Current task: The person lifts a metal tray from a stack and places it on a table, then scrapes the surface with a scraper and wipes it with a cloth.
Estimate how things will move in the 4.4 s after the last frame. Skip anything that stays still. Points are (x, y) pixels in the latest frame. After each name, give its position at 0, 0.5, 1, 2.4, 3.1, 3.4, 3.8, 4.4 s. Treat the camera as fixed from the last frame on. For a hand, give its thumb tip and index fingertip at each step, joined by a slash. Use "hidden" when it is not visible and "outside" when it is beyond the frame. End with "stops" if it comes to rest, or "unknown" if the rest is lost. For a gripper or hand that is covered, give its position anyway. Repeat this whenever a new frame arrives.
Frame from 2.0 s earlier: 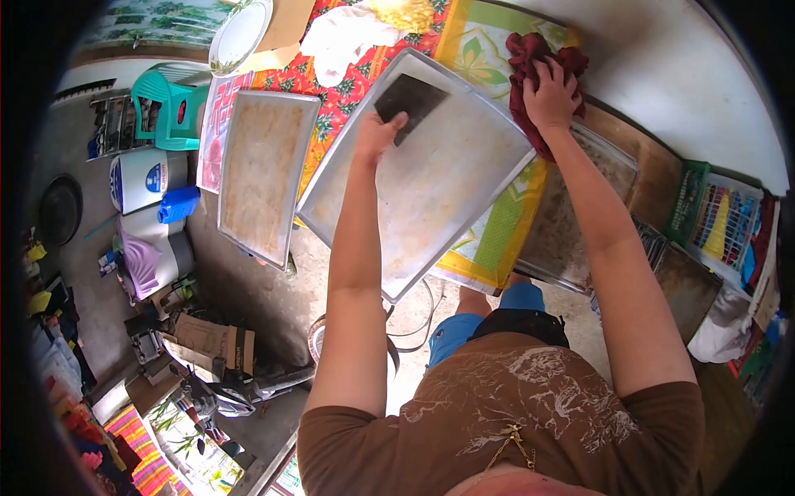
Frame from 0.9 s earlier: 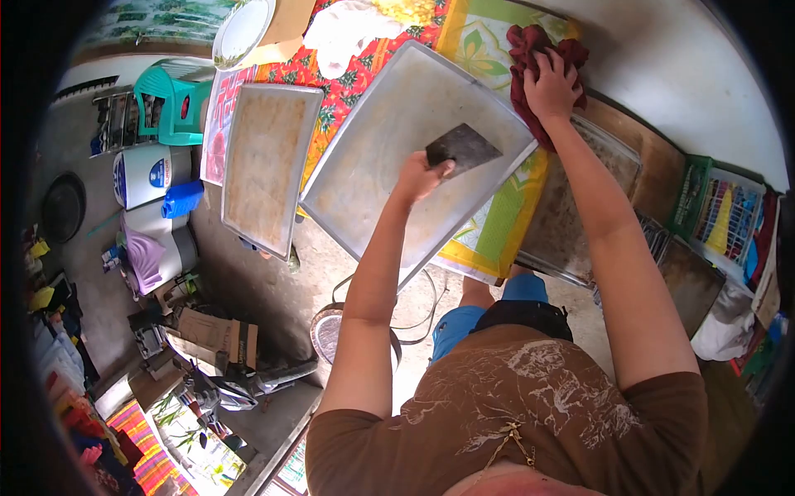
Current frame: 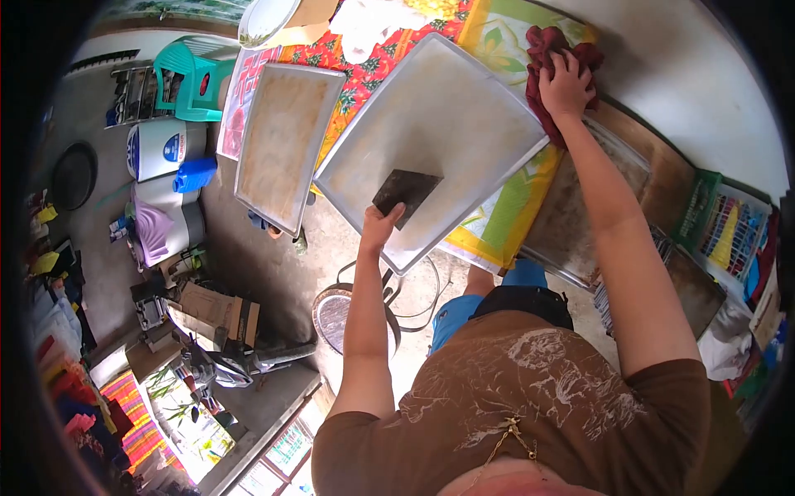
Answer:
dark metal scraper: (406, 193) (423, 205) (417, 191) (432, 176) (443, 170) (450, 164) (452, 170) (476, 162)
left hand: (407, 207)/(406, 205) (416, 217)/(415, 221) (416, 206)/(415, 207) (428, 191)/(428, 190) (441, 188)/(438, 186) (443, 181)/(440, 177) (447, 188)/(443, 187) (465, 180)/(464, 176)

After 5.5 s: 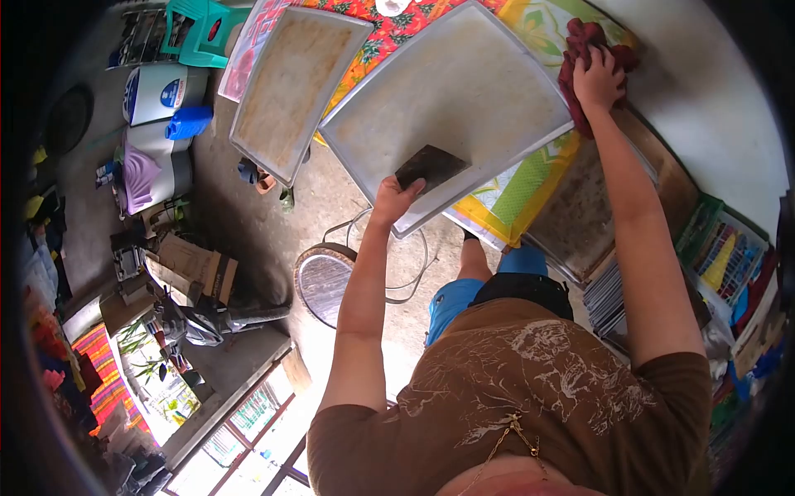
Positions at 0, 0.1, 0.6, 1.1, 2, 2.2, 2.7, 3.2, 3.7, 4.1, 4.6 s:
dark metal scraper: (430, 167) (422, 156) (438, 148) (407, 169) (412, 177) (411, 169) (434, 171) (441, 153) (436, 142) (380, 126) (365, 126)
left hand: (422, 182)/(422, 179) (418, 172)/(419, 168) (435, 167)/(434, 163) (403, 182)/(404, 175) (403, 189)/(404, 183) (403, 184)/(404, 180) (420, 179)/(418, 179) (426, 160)/(424, 161) (426, 156)/(425, 159) (383, 139)/(380, 150) (371, 136)/(369, 148)

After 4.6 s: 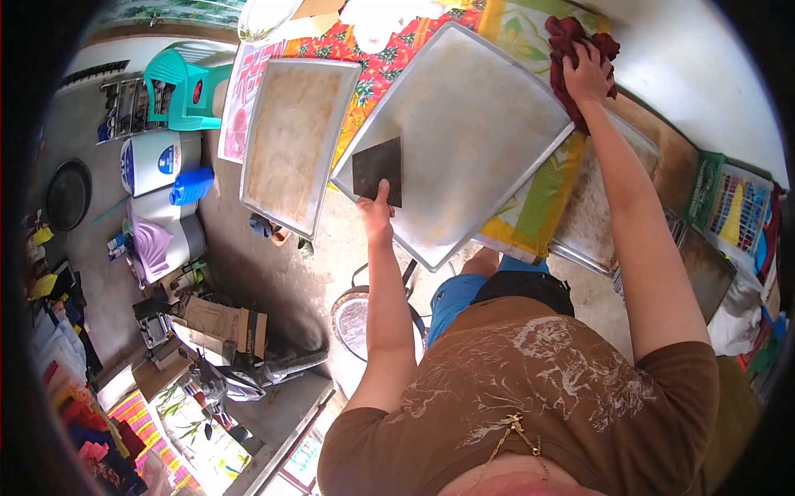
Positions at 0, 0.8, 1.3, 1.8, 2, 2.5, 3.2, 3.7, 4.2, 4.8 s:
dark metal scraper: (378, 170) (386, 163) (395, 164) (403, 160) (416, 152) (440, 144) (411, 131) (414, 128) (436, 125) (446, 122)
left hand: (386, 179)/(386, 191) (394, 173)/(391, 187) (396, 174)/(394, 174) (409, 171)/(408, 172) (421, 164)/(420, 167) (439, 161)/(435, 159) (418, 144)/(415, 146) (414, 137)/(413, 137) (433, 140)/(431, 139) (440, 136)/(437, 136)

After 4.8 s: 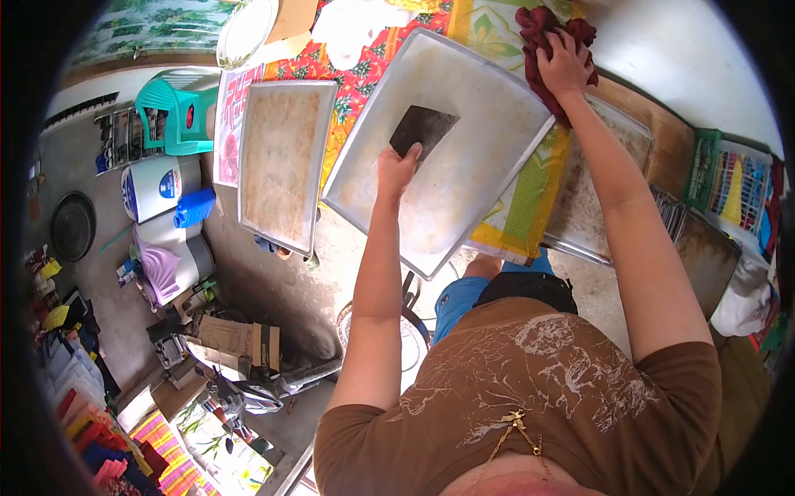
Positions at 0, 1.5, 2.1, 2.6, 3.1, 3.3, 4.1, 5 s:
dark metal scraper: (424, 131) (433, 118) (415, 102) (424, 97) (432, 91) (434, 90) (392, 82) (431, 85)
left hand: (419, 146)/(417, 146) (431, 131)/(429, 131) (417, 112)/(416, 118) (426, 109)/(424, 104) (431, 103)/(431, 104) (432, 103)/(432, 102) (401, 89)/(393, 101) (427, 95)/(426, 91)

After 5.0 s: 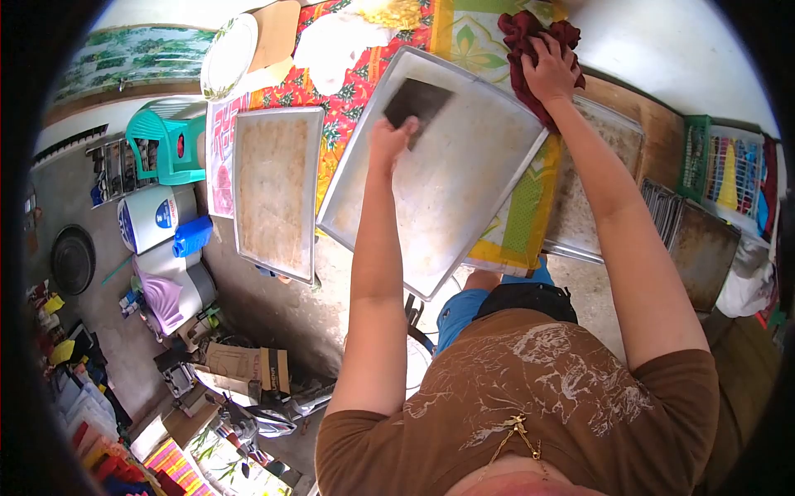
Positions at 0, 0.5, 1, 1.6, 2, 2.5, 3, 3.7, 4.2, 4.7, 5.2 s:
dark metal scraper: (417, 105) (467, 122) (475, 120) (469, 125) (452, 170) (434, 166) (418, 117) (415, 111) (417, 107) (389, 97) (407, 93)
left hand: (415, 116)/(413, 112) (458, 137)/(456, 141) (467, 137)/(464, 139) (467, 145)/(464, 150) (444, 184)/(444, 185) (431, 176)/(432, 178) (412, 127)/(411, 125) (412, 123)/(409, 122) (416, 118)/(415, 117) (388, 104)/(385, 105) (400, 102)/(398, 101)

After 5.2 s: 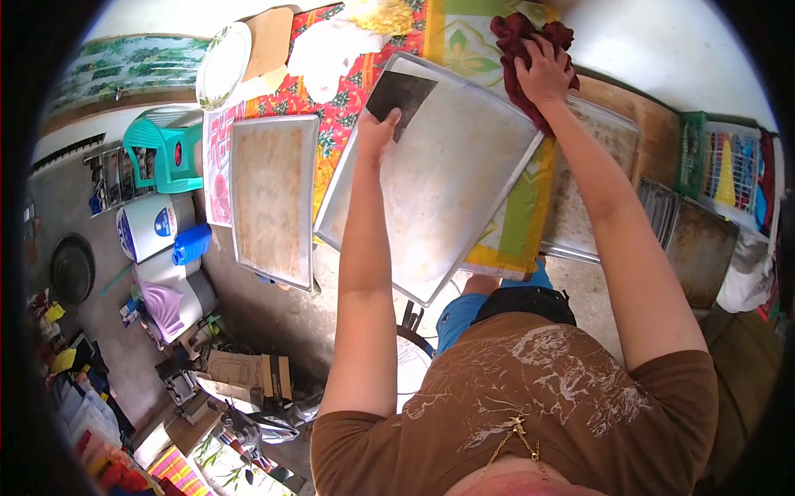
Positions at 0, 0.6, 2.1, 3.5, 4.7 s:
dark metal scraper: (400, 99) (462, 129) (433, 210) (429, 223) (442, 211)
left hand: (394, 108)/(391, 108) (462, 149)/(460, 152) (428, 223)/(426, 222) (425, 238)/(425, 239) (437, 229)/(430, 226)

